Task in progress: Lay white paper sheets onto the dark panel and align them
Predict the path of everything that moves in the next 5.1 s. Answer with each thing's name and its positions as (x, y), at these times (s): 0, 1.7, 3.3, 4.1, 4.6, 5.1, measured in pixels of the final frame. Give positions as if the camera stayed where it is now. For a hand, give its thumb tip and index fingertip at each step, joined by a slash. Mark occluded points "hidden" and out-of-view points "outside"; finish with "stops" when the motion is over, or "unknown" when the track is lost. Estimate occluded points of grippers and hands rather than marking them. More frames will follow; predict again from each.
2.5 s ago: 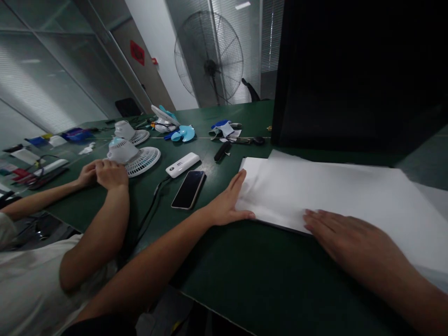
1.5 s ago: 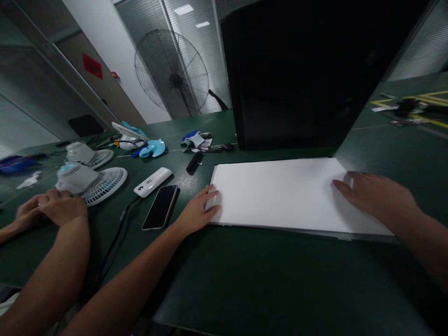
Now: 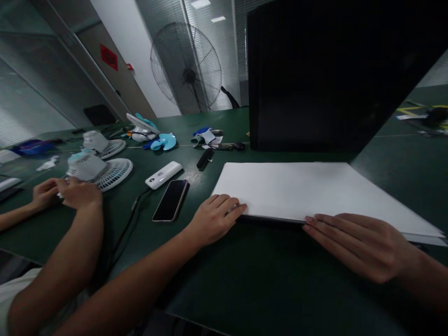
dark rectangular panel: (273, 220) outside (305, 195) (318, 200) stops
thin white paper sheet: (308, 191) outside (345, 196) (321, 197) (314, 197) (314, 197)
white paper sheet: hidden hidden outside outside (405, 170) (375, 174)
left hand: (236, 216)/(245, 206) outside (262, 232)/(260, 213) (255, 227)/(256, 198) stops
right hand: (329, 240)/(311, 233) outside (312, 216)/(289, 202) unknown

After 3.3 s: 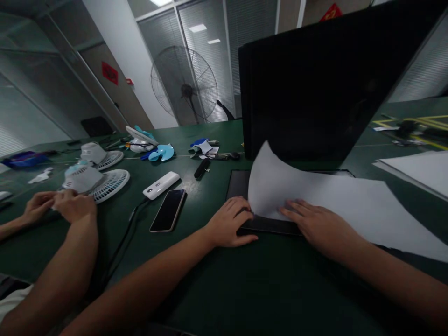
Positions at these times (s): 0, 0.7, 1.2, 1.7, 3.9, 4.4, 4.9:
dark rectangular panel: (294, 201) (304, 205) (304, 205) (304, 205) (304, 205) (304, 205) hidden
thin white paper sheet: (329, 201) (307, 201) (301, 202) (301, 202) (301, 202) (301, 202) hidden
white paper sheet: (423, 170) (423, 170) (380, 177) (357, 180) (307, 197) stops
left hand: (257, 237)/(255, 219) (251, 233)/(251, 205) (251, 231)/(249, 204) (251, 232)/(249, 205) (249, 230)/(246, 202) (249, 227)/(245, 204) (244, 218)/(242, 199)

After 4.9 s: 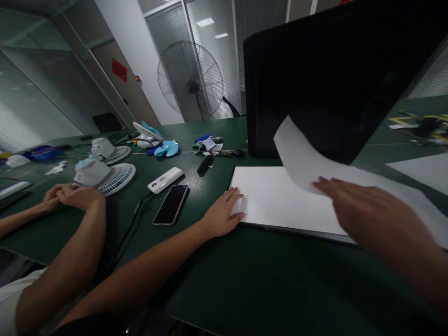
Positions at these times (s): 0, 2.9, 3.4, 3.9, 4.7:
white paper sheet: (423, 171) (311, 200) (306, 198) (304, 200) (309, 197)
left hand: (245, 215)/(244, 197) (251, 230)/(244, 204) (245, 215)/(244, 205) (237, 212)/(243, 198) (248, 220)/(246, 200)

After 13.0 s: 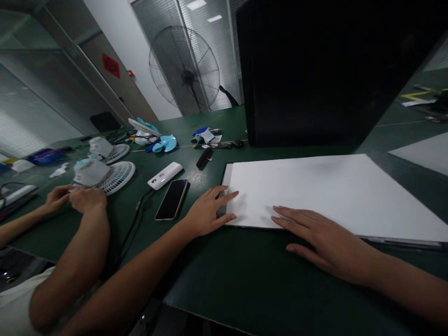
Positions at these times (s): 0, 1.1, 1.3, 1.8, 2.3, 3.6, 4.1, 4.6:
dark rectangular panel: (313, 233) (313, 233) (313, 233) (313, 233) (313, 233) (287, 213) (295, 229) outside
thin white paper sheet: (428, 154) (442, 135) (413, 188) (315, 193) (307, 190) (330, 182) (367, 197) hidden
white paper sheet: (318, 191) (306, 195) (268, 197) hidden hidden hidden hidden hidden
left hand: (235, 216)/(238, 193) (226, 212)/(234, 195) (228, 211)/(232, 191) (237, 217)/(237, 190) (225, 207)/(233, 196) (236, 211)/(245, 199) (242, 223)/(254, 222) (384, 206)/(382, 196)
right hand: (291, 247)/(272, 218) (419, 165)/(435, 174) (334, 200)/(333, 199) (290, 252)/(274, 211) (298, 238)/(290, 205) (331, 236)/(313, 224) (360, 257)/(334, 243) outside

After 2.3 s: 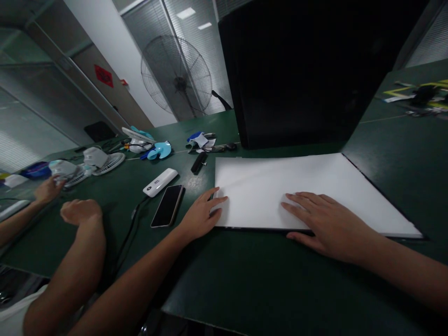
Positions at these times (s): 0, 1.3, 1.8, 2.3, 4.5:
dark rectangular panel: (280, 230) (277, 212) (285, 228) (440, 229) (295, 221)
thin white paper sheet: (294, 189) (308, 181) (337, 193) outside (374, 200)
left hand: (220, 210)/(227, 198) (229, 214)/(236, 202) (233, 225)/(244, 223) (367, 200)/(365, 190) (266, 263)/(288, 234)
right hand: (290, 236)/(281, 204) (316, 232)/(298, 221) (343, 250)/(318, 238) outside (379, 247)/(347, 227)

